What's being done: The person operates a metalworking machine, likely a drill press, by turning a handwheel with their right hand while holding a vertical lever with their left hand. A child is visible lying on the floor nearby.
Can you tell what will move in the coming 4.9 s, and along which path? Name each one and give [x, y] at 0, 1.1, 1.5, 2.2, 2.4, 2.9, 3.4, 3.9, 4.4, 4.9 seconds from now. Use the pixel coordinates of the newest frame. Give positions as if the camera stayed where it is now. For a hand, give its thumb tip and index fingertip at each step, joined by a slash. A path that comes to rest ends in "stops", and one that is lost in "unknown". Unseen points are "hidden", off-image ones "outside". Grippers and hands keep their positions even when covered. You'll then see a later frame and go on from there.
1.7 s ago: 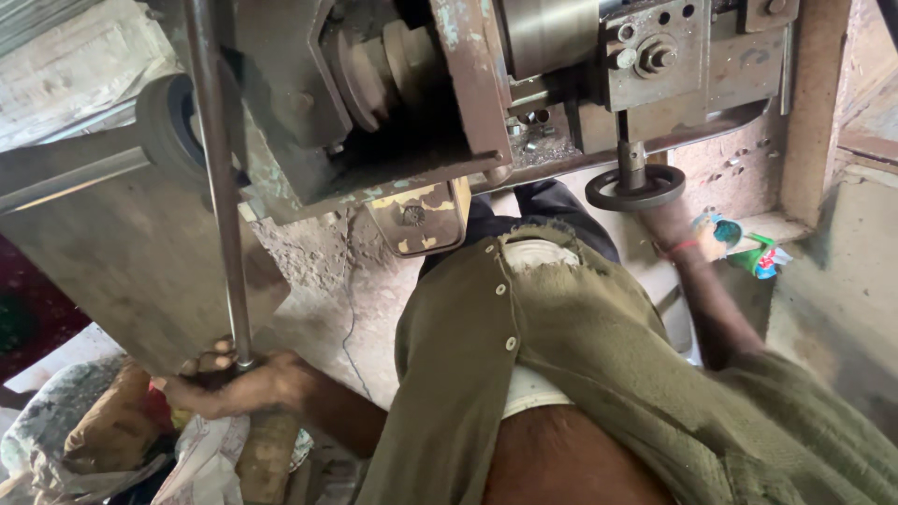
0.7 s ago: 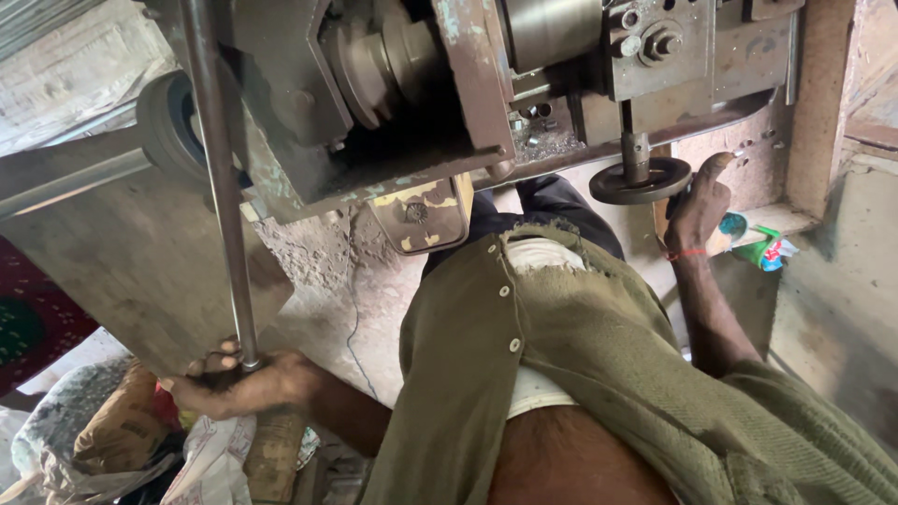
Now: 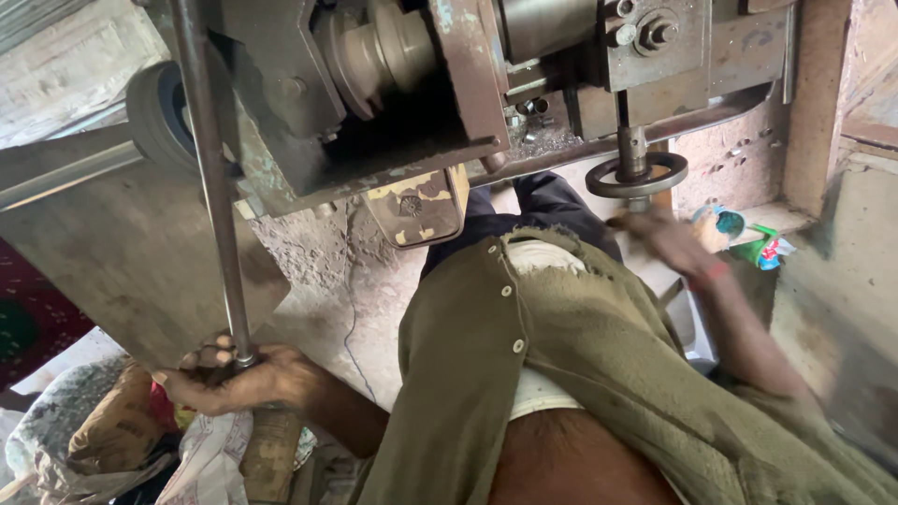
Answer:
right hand: [625, 212]/[615, 225] [692, 164]/[650, 169] [724, 156]/[676, 197] [651, 185]/[642, 198] [600, 217]/[597, 234] [601, 217]/[597, 219] [658, 175]/[632, 189] [722, 158]/[673, 198] [589, 195]/[589, 200] [591, 194]/[588, 184]

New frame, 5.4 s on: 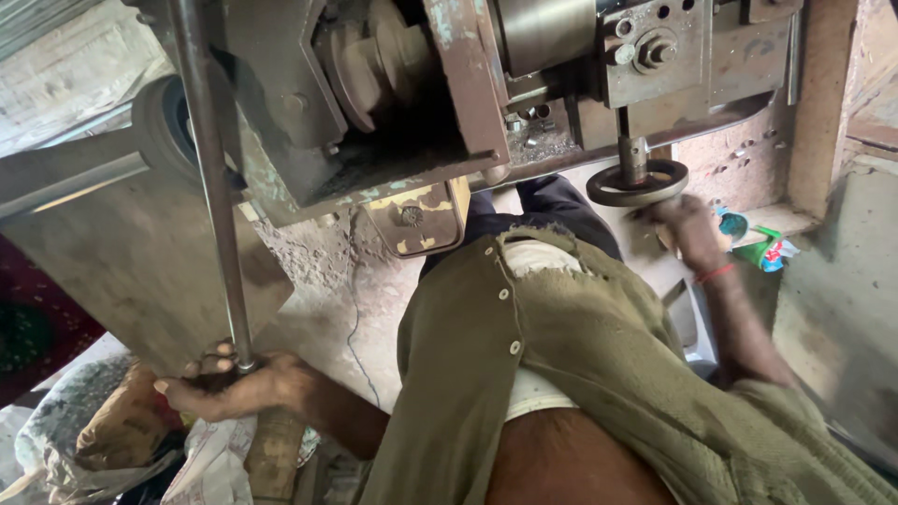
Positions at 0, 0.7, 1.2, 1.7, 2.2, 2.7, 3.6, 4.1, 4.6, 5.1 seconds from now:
left hand: [164, 389]/[190, 376] [170, 386]/[200, 377] [172, 388]/[200, 376] [170, 385]/[194, 373] [182, 386]/[206, 371] [169, 387]/[195, 378] [172, 391]/[200, 378] [174, 384]/[197, 372] [170, 393]/[191, 371] [167, 389]/[193, 378]
right hand: [653, 208]/[640, 206] [721, 170]/[667, 189] [727, 165]/[679, 208] [665, 193]/[653, 204] [623, 195]/[620, 187] [603, 207]/[602, 210] [724, 164]/[676, 207] [665, 196]/[657, 203] [603, 197]/[607, 195] [602, 212]/[603, 224]

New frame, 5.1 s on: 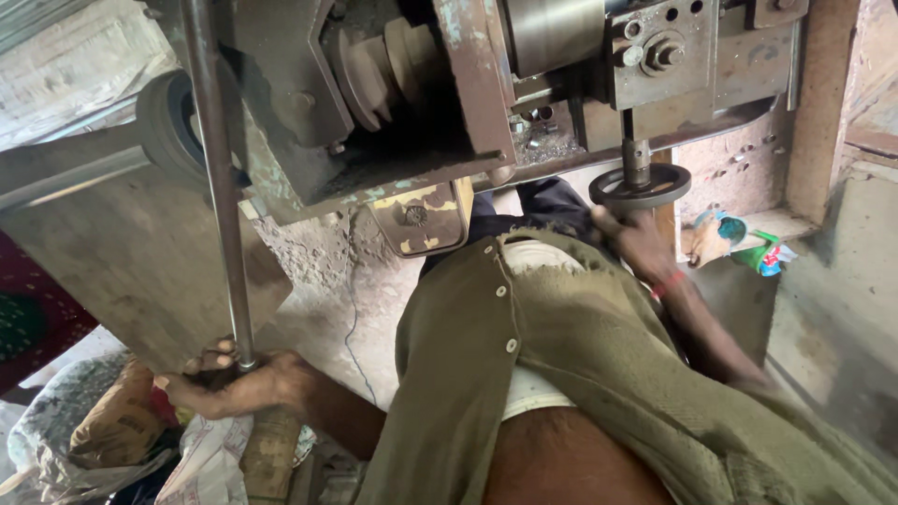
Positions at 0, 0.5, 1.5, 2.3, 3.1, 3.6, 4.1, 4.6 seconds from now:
left hand: [163, 386]/[190, 376] [164, 387]/[185, 375] [167, 385]/[191, 371] [165, 383]/[193, 375] [171, 385]/[192, 371] [169, 382]/[196, 369] [189, 389]/[208, 369] [170, 391]/[192, 374]
right hand: [600, 214]/[601, 226] [725, 168]/[680, 207] [621, 229]/[614, 241] [599, 207]/[603, 200] [731, 169]/[685, 212] [599, 212]/[581, 195] [605, 207]/[595, 194] [660, 203]/[647, 196]

